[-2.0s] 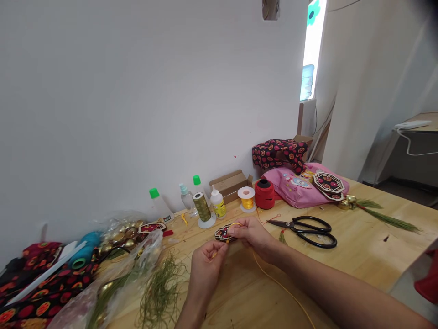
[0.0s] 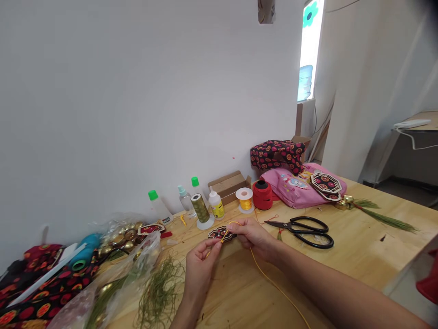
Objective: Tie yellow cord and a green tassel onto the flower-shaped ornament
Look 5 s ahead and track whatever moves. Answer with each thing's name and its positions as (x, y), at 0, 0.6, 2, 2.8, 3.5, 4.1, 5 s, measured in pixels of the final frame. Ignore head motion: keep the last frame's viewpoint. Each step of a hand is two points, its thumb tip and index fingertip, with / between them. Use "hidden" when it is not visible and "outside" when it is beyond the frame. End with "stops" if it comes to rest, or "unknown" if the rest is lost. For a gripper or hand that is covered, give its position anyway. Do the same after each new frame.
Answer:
flower-shaped patterned ornament: (222, 234) (220, 231) (215, 232) stops
right hand: (227, 225)/(237, 233) (225, 226)/(237, 233) (220, 232)/(224, 239) (221, 230)/(223, 236) (223, 230)/(226, 233) (224, 229)/(227, 235) (224, 229)/(226, 238)

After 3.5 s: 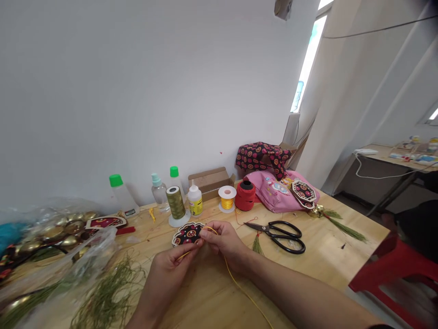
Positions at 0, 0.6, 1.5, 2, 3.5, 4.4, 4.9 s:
long yellow cord: (229, 269) (229, 269) (228, 269) (228, 265) (204, 250) (196, 266) (184, 273)
left hand: (198, 251)/(202, 243) (200, 252)/(205, 243) (197, 251)/(203, 241) (196, 250)/(199, 249) (195, 247)/(197, 252) (193, 248)/(190, 238) (188, 245)/(182, 235)
right hand: (201, 232)/(203, 236) (202, 231)/(205, 238) (202, 231)/(203, 242) (203, 227)/(202, 236) (197, 251)/(196, 255) (192, 249)/(191, 262) (216, 232)/(217, 236)

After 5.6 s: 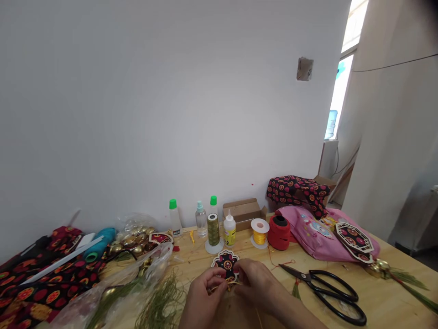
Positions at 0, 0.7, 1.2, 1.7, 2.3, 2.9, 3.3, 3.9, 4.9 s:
flower-shaped patterned ornament: (227, 265) (231, 266) (231, 259) (230, 261) (234, 260) (234, 260) (238, 263) (238, 268) (245, 305)
long yellow cord: (257, 312) (279, 325) (288, 317) (288, 324) (285, 326) outside (285, 328) (282, 325) outside
left hand: (229, 280)/(228, 272) (231, 282)/(233, 285) (223, 272)/(223, 270) (231, 274)/(232, 270) (230, 272)/(230, 268) (231, 273)/(232, 268) (234, 274)/(233, 271) (234, 275)/(236, 268) (237, 277)/(240, 275)
right hand: (239, 285)/(232, 271) (245, 280)/(244, 290) (242, 264)/(239, 270) (240, 264)/(236, 265) (240, 264)/(238, 268) (237, 271)/(232, 271) (239, 274)/(234, 277) (238, 269)/(235, 271) (241, 264)/(238, 269)

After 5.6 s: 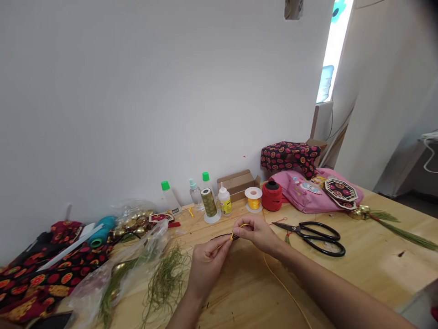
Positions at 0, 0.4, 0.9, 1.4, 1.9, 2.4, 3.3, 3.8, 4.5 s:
flower-shaped patterned ornament: (225, 238) (227, 235) (227, 232) (225, 235) (222, 232) (222, 232) (220, 231) stops
left hand: (229, 243)/(232, 237) (228, 239)/(229, 237) (231, 244)/(232, 240) (235, 247)/(238, 250) (232, 244)/(236, 239) (231, 243)/(234, 238) (229, 243)/(233, 239) stops
right hand: (231, 231)/(234, 234) (234, 229)/(236, 230) (234, 229)/(236, 231) (233, 239)/(236, 242) (232, 238)/(233, 239) (232, 234)/(235, 236) (232, 240)/(235, 242) (231, 240)/(237, 241) (231, 245)/(222, 244)

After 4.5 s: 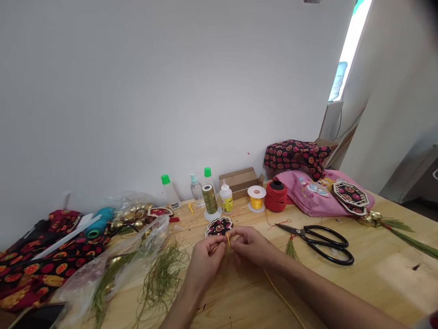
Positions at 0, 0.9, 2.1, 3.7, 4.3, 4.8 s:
long yellow cord: (268, 277) (263, 275) (247, 268) (247, 261) (267, 281) (272, 277)
left hand: (226, 243)/(231, 238) (230, 240)/(229, 256) (226, 240)/(227, 236) (225, 243)/(224, 237) (220, 247)/(227, 244) (222, 243)/(223, 246)
right hand: (231, 245)/(222, 243) (232, 254)/(222, 248) (233, 245)/(229, 246) unknown

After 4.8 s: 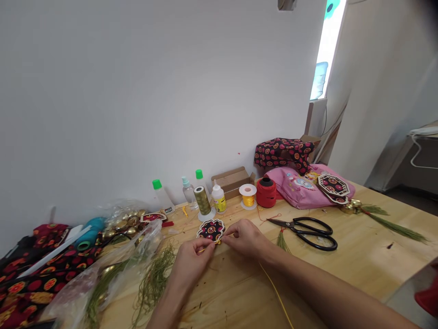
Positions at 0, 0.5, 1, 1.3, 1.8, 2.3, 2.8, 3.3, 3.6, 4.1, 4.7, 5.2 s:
long yellow cord: (264, 271) (260, 267) (256, 264) (253, 263) (252, 265) stops
right hand: (224, 237)/(222, 239) (222, 233)/(219, 237) (220, 229)/(219, 233) (222, 225)/(223, 228) (221, 225)/(220, 229) (222, 223)/(224, 226) (223, 221)/(224, 227) (223, 224)/(224, 229) (221, 228)/(222, 230) (222, 223)/(222, 228) (222, 225)/(223, 231) (220, 230)/(223, 233)

